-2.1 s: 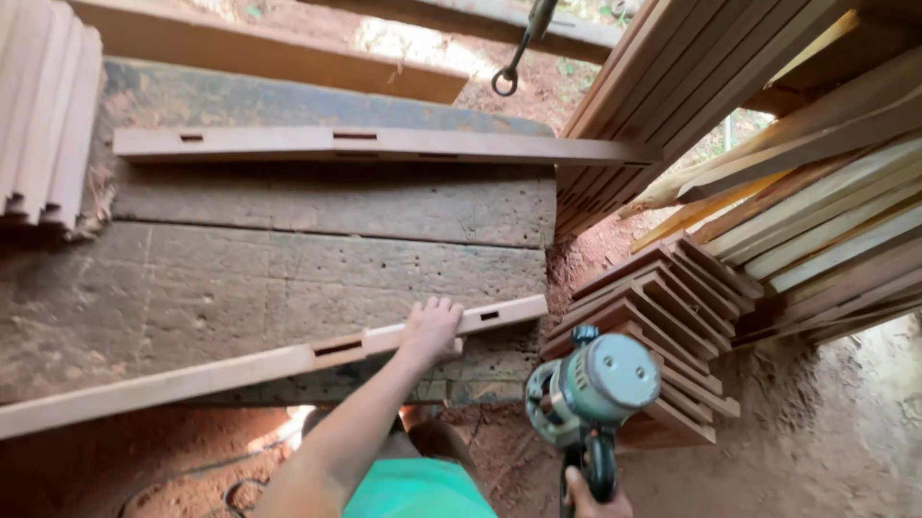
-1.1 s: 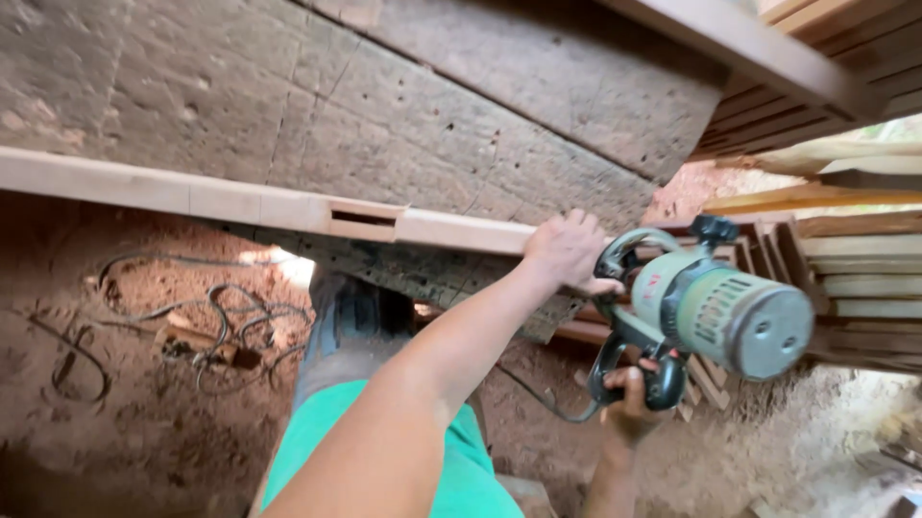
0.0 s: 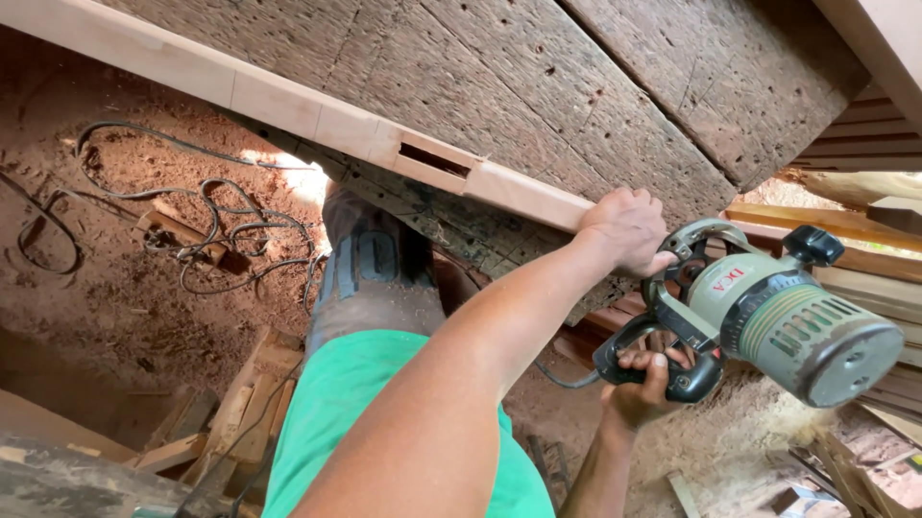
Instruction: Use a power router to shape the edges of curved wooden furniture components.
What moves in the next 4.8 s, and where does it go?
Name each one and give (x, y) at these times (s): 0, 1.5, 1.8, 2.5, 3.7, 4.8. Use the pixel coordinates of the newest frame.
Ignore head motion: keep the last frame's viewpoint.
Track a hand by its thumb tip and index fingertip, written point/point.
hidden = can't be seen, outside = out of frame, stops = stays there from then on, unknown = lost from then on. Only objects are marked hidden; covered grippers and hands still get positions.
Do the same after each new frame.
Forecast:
green power router with black handle: (764, 314) (768, 302) (763, 325) (656, 350) (774, 324) (783, 290)
curved wooden chair leg with mortises: (267, 98) (262, 96) (263, 91) (265, 54) (269, 79) (267, 90)
left hand: (672, 266)/(641, 231) (675, 252)/(640, 229) (660, 260)/(657, 214) (659, 219)/(643, 196) (674, 275)/(694, 234) (681, 246)/(687, 228)
right hand: (659, 357)/(666, 356) (663, 346)/(668, 342) (657, 365)/(666, 353) (584, 404)/(596, 392) (665, 369)/(679, 363) (681, 349)/(694, 342)

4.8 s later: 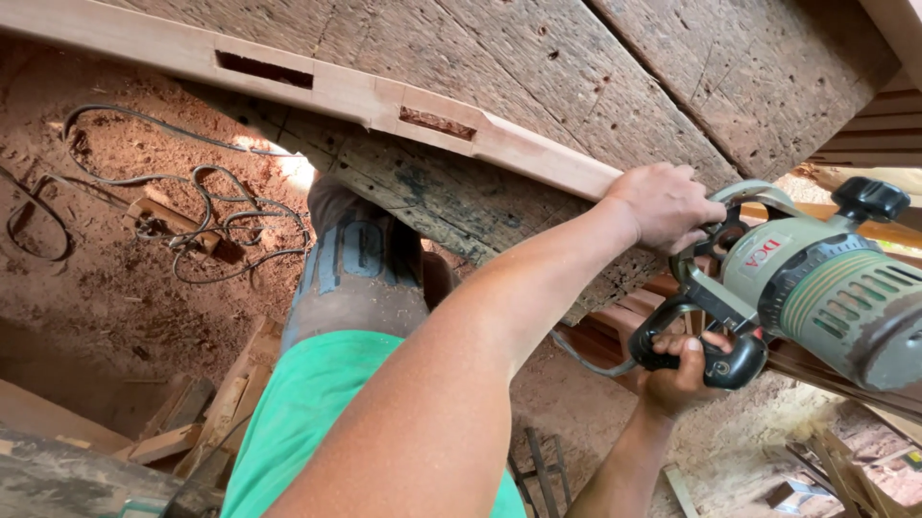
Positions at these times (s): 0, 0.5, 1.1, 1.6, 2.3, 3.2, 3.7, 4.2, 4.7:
green power router with black handle: (801, 285) (816, 275) (804, 290) (796, 299) (650, 337) (628, 320) (619, 307) (630, 318) (705, 338)
curved wooden chair leg with mortises: (265, 72) (261, 71) (264, 48) (262, 58) (276, 29) outside outside outside (222, 13)
left hand: (694, 239)/(701, 220) (707, 235)/(705, 217) (701, 238)/(707, 218) (703, 240)/(714, 217) (701, 218)/(697, 204) (622, 119)/(612, 100) (698, 201)/(721, 149) (692, 194)/(681, 164) (684, 183)/(664, 177)
right hand: (692, 345)/(706, 338) (714, 343)/(731, 334) (690, 343)/(709, 336) (669, 341)/(684, 336) (570, 394)/(583, 383) (554, 375)/(568, 362) (543, 363)/(571, 349) (554, 380)/(573, 366) (604, 392)/(623, 386)

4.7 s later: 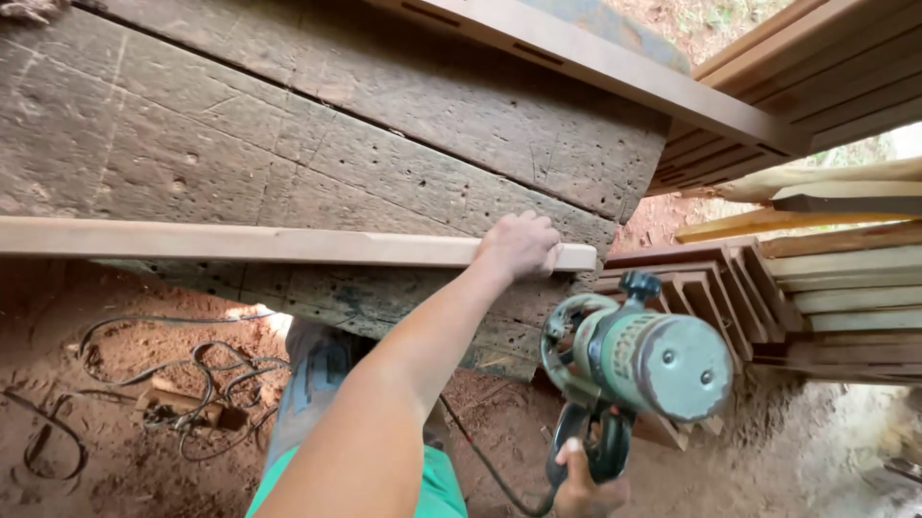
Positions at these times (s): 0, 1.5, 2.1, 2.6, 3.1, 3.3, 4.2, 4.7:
green power router with black handle: (637, 366) (619, 279) (640, 283) (646, 274) (647, 268) (649, 268) (650, 271) (605, 341)
curved wooden chair leg with mortises: (194, 240) (222, 260) (217, 241) (217, 240) (218, 251) (216, 248) (220, 230) (218, 219)
left hand: (559, 250)/(548, 249) (560, 253)/(555, 246) (568, 266)/(553, 247) (567, 260)/(551, 249) (570, 256)/(553, 252) (570, 256)/(552, 251) (564, 258)/(546, 246) (558, 226)/(547, 232)
right hand: (572, 443)/(588, 432) (568, 336)/(578, 328) (591, 349)/(601, 341) (593, 346)/(603, 334) (599, 341)/(611, 326) (600, 340)/(611, 326) (592, 342)/(593, 333) (542, 399)/(563, 385)

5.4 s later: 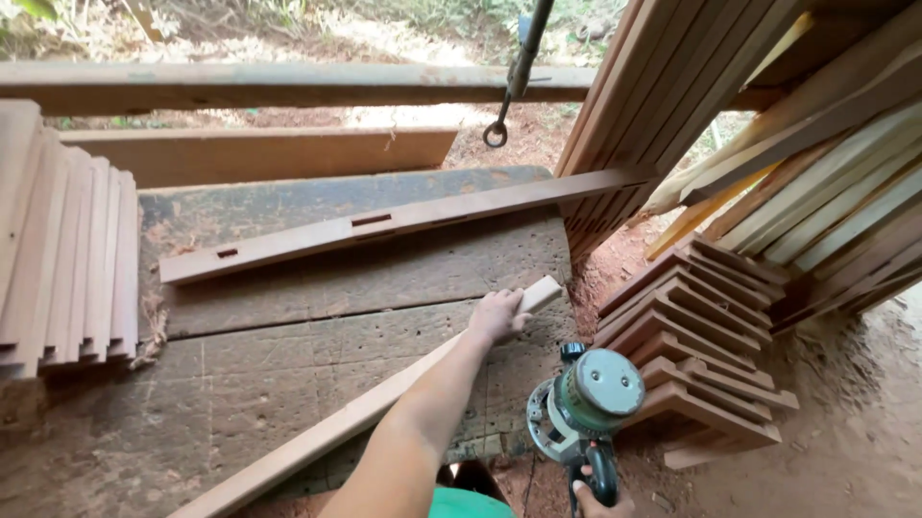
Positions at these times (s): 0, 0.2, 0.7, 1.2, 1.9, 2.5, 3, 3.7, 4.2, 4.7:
green power router with black handle: (588, 403) (591, 412) (589, 421) (595, 413) (593, 354) (578, 344) (569, 327) (603, 315) (607, 308) (603, 299)
curved wooden chair leg with mortises: (317, 439) (296, 445) (274, 450) (266, 457) (248, 496) (257, 483) (261, 493) (274, 482) (283, 472) (278, 466)
left hand: (529, 316)/(522, 300) (502, 319)/(495, 322) (520, 328)/(506, 317) (518, 332)/(510, 337) (505, 337)/(502, 344) (513, 354)/(491, 350) (514, 353)/(493, 352) (514, 359)/(494, 351) stops
right hand: (580, 484)/(585, 471) (583, 492)/(589, 475) (578, 508)/(586, 493) (588, 510)/(599, 484) (571, 427)/(577, 413) (544, 418)/(551, 407) (556, 399)/(559, 390) (596, 387)/(598, 379) (607, 385)/(607, 374) (605, 375)/(606, 360)

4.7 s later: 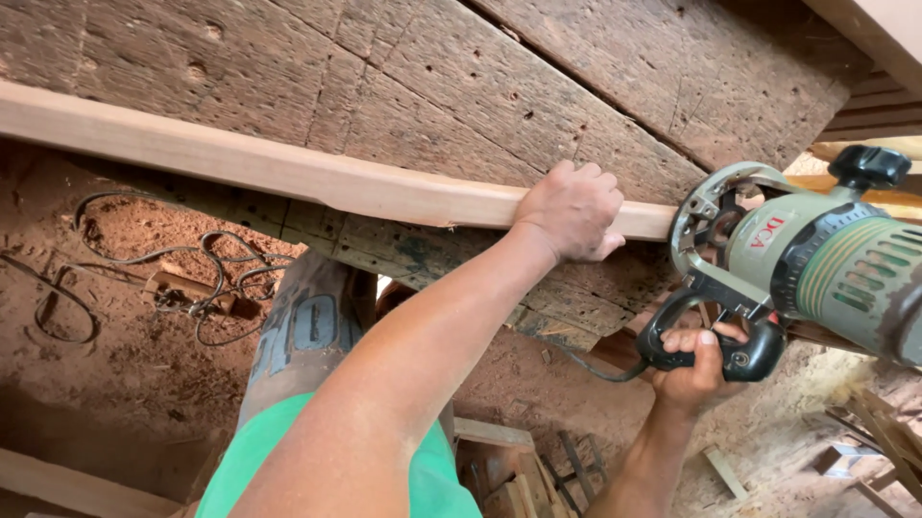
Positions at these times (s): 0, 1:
green power router with black handle: (810, 265) (640, 307)
curved wooden chair leg with mortises: (209, 155) (240, 138)
left hand: (620, 245)/(602, 215) (645, 210)/(631, 173)
right hand: (704, 336)/(722, 323) (570, 383)/(587, 365)

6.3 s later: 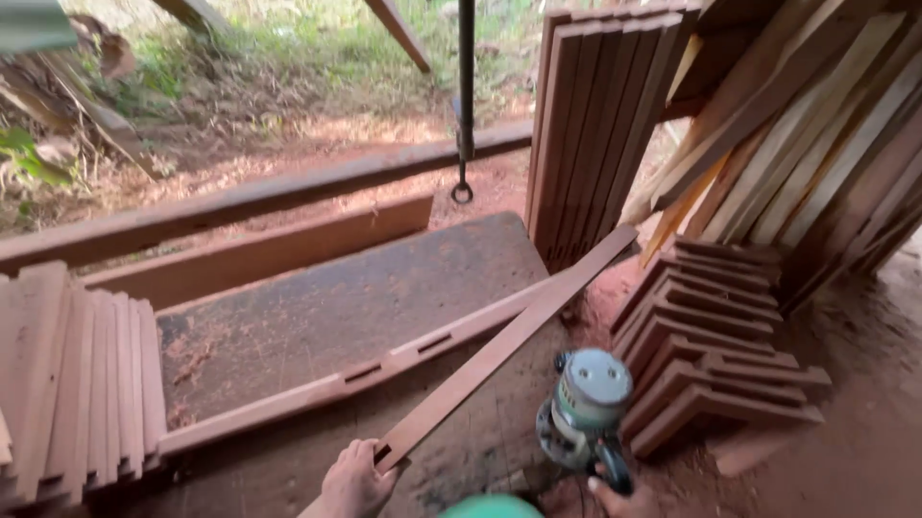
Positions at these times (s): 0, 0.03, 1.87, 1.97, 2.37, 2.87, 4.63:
green power router with black handle: (588, 406) (586, 398) (614, 435) (614, 433) (616, 432) (604, 421) (606, 427)
curved wooden chair leg with mortises: (519, 328) (519, 331) (459, 446) (459, 446) (459, 446) (459, 446) outside
right hand: (594, 479)/(600, 470) (594, 479)/(600, 470) (632, 513)/(635, 505) (632, 511)/(635, 504) (633, 511)/(636, 502) (619, 494)/(620, 479) (621, 507)/(621, 488)

